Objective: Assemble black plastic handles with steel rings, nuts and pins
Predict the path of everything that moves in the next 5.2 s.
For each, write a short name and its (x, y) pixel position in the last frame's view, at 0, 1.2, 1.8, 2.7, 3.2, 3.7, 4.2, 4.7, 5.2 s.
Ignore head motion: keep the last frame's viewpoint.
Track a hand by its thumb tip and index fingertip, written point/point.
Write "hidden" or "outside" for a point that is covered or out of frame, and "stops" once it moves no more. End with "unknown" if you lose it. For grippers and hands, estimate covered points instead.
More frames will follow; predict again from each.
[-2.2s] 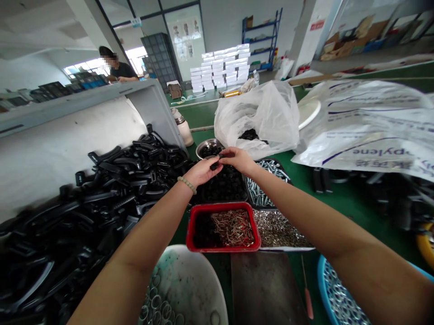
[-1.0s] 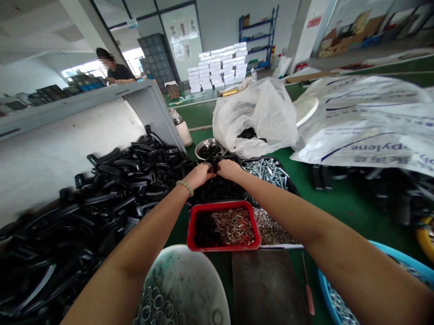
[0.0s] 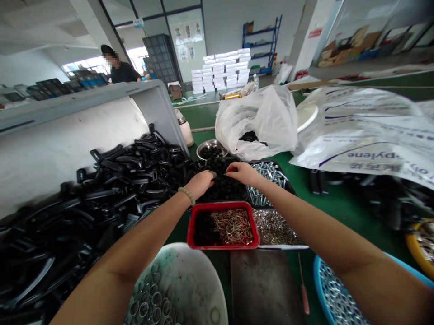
handful of small black plastic caps: (212, 179) (196, 222) (215, 222) (207, 190) (218, 172) (204, 176) (195, 215) (201, 191) (213, 180)
small black plastic cap: hidden (218, 173) (229, 176) (220, 185) hidden hidden hidden hidden hidden
left hand: (213, 182)/(215, 181) (200, 223)/(204, 222) (214, 229)/(213, 223) (208, 189)/(212, 186) (216, 173)/(218, 176) (208, 174)/(209, 172) (202, 214)/(203, 208) (206, 194)/(207, 189) (212, 184)/(215, 181)
right hand: (227, 174)/(226, 174) (219, 178)/(216, 179) (222, 174)/(223, 175) (220, 186)/(220, 183) (214, 195)/(215, 194) (206, 209)/(207, 208) (202, 218)/(200, 209) (221, 190)/(221, 184) (224, 179)/(221, 172)

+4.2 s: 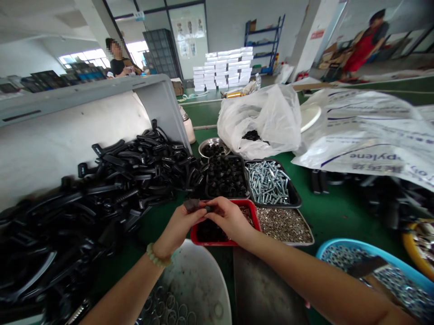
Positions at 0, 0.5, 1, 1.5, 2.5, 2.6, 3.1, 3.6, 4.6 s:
handful of small black plastic caps: (201, 211) (206, 187) (217, 178) (216, 185) (217, 185) (218, 187) (218, 184) (220, 196) (225, 178)
left hand: (208, 210)/(208, 204) (211, 190)/(212, 186) (217, 181)/(219, 178) (218, 191)/(216, 192) (221, 191)/(217, 188) (220, 192)/(217, 189) (225, 185)/(224, 185) (228, 194)/(227, 197) (233, 177)/(231, 178)
right hand: (208, 214)/(206, 205) (226, 187)/(226, 181) (228, 176)/(226, 170) (239, 173)/(235, 172) (233, 189)/(230, 189) (232, 190)/(229, 189) (233, 191)/(229, 184) (234, 199)/(229, 193) (233, 181)/(231, 175)

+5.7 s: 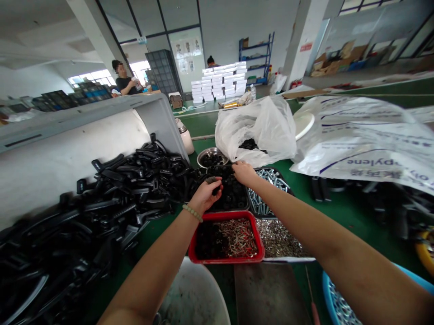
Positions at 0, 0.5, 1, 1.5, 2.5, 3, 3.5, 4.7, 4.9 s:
handful of small black plastic caps: (216, 190) (213, 185) (216, 184) (221, 186) (203, 188) (208, 200) (206, 208) (199, 209) (199, 187)
small black plastic cap: (233, 168) (231, 167) (222, 174) hidden hidden hidden hidden hidden hidden
left hand: (222, 182)/(220, 179) (219, 176)/(218, 174) (223, 175)/(221, 176) (220, 187)/(224, 188) (208, 183)/(209, 180) (213, 204)/(213, 206) (212, 213)/(215, 210) (203, 212)/(206, 207) (205, 187)/(206, 181)
right hand: (235, 172)/(232, 170) (229, 172)/(228, 168) (223, 178)/(221, 172) (232, 186)/(229, 184) (223, 182)/(222, 184) (215, 188)/(214, 186) (217, 183)/(220, 184) (211, 191)/(206, 192) (210, 187)/(208, 185)

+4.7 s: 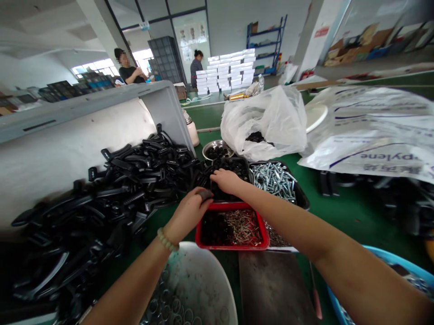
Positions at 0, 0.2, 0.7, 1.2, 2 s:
handful of small black plastic caps: (206, 199) (206, 178) (212, 179) (218, 182) (217, 184)
left hand: (210, 201)/(213, 197) (212, 178)/(213, 172) (217, 183)/(217, 174) (221, 188)/(220, 189) (221, 190)/(219, 188)
right hand: (217, 183)/(212, 183) (216, 178)/(215, 176) (230, 169)/(232, 166) (242, 180)/(240, 180) (238, 185)/(234, 184)

